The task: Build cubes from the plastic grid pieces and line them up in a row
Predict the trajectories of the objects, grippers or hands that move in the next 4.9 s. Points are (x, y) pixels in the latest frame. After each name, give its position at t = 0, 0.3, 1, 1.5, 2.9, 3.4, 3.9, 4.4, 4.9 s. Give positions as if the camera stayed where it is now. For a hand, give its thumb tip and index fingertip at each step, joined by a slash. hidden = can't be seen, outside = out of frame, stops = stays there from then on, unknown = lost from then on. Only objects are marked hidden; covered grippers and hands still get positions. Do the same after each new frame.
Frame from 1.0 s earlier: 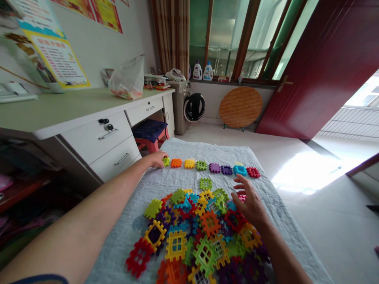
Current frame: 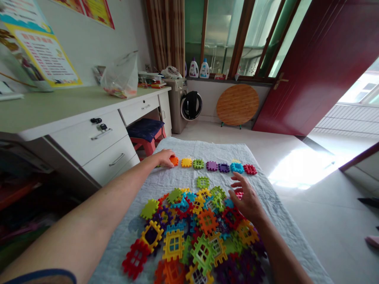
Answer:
left hand: (172, 167)/(174, 160) (182, 169)/(184, 156) (185, 169)/(187, 162) (185, 169)/(187, 163) (171, 168)/(176, 161) (168, 168)/(172, 155) (159, 168)/(165, 160) (162, 169)/(166, 154) (166, 181)/(174, 177)
right hand: (231, 191)/(232, 175) (231, 191)/(232, 174) (231, 191)/(232, 175) (231, 192)/(232, 175) (231, 192)/(231, 176) (231, 192)/(231, 176) (231, 192)/(231, 177) (235, 189)/(236, 174) (244, 183)/(245, 177)

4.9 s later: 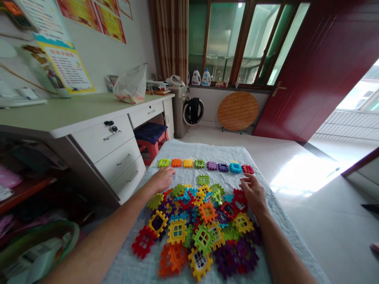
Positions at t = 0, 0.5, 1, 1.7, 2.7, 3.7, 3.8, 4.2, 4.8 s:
right hand: (241, 180)/(243, 175) (241, 181)/(242, 176) (240, 183)/(240, 178) (238, 184)/(238, 181) (242, 188)/(238, 186) (241, 183)/(238, 181) stops

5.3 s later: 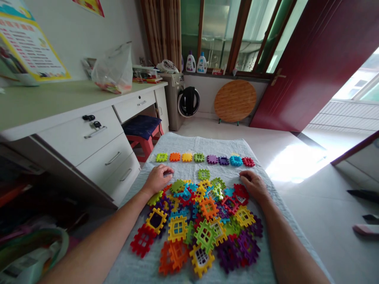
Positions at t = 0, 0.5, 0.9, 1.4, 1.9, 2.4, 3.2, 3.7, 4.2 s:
dark purple frame piece: hidden hidden hidden hidden hidden (203, 180) (210, 178) (213, 176) (214, 184)
yellow frame piece: (156, 220) (156, 220) (156, 220) (156, 220) (175, 209) (213, 185) (208, 203) stops
right hand: (242, 177)/(240, 176) (242, 176)/(239, 175) (238, 173)/(236, 171) (156, 215)/(161, 202) (178, 203)/(175, 201) (210, 184)/(207, 178) (209, 189)/(199, 179) (220, 183)/(216, 180) (213, 188)/(218, 184)

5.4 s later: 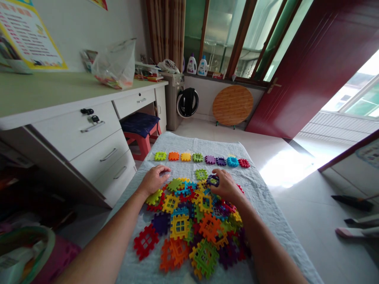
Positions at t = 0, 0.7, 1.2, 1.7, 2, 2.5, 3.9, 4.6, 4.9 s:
dark purple frame piece: (213, 181) (222, 173) (224, 158) stops
red window grid pieces: (240, 189) (240, 189) (240, 189) (240, 189) (240, 189) (239, 179) (238, 193) (238, 186) (240, 185)
right hand: (214, 184)/(213, 172) (222, 178)/(219, 166) (225, 164)/(221, 152) (224, 163)/(221, 150) (238, 186)/(233, 174) (241, 181)/(236, 177) (236, 200)/(234, 189) (235, 191)/(236, 181) (239, 191)/(238, 184)

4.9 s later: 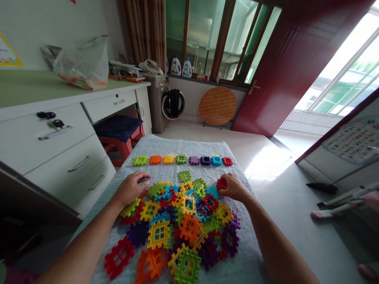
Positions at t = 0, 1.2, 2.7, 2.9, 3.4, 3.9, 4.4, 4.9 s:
red window grid pieces: (222, 184) (227, 161) hidden hidden (229, 163) stops
red frame piece: (210, 203) (210, 203) (210, 203) (210, 203) (210, 203) (207, 202) (213, 192) (214, 187)
right hand: (222, 190)/(221, 183) (229, 167)/(224, 159) (218, 166)/(210, 151) (218, 167)/(209, 152) (216, 177)/(210, 164) (206, 202)/(196, 193) (211, 196)/(208, 186) (214, 222)/(211, 222)

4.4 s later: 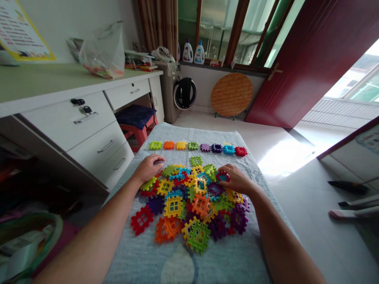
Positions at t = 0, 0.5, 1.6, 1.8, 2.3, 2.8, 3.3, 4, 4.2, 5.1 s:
red frame piece: (223, 177) (225, 172) (225, 172) (225, 172) (225, 172) (224, 168) (226, 168) (231, 167) (231, 167) (241, 149)
left hand: (163, 164)/(165, 161) (164, 164)/(165, 161) (218, 263)/(229, 239) (216, 242)/(222, 229) (203, 211)/(207, 203) (156, 161)/(156, 161) (157, 164)/(158, 162) stops
right hand: (221, 181)/(218, 171) (224, 202)/(221, 202) (229, 178)/(223, 175) (226, 184)/(224, 173) (224, 179)/(227, 172) (218, 169)/(227, 169) (222, 170)/(227, 167) (228, 170)/(231, 167) (227, 170)/(231, 166) (243, 153)/(240, 146)

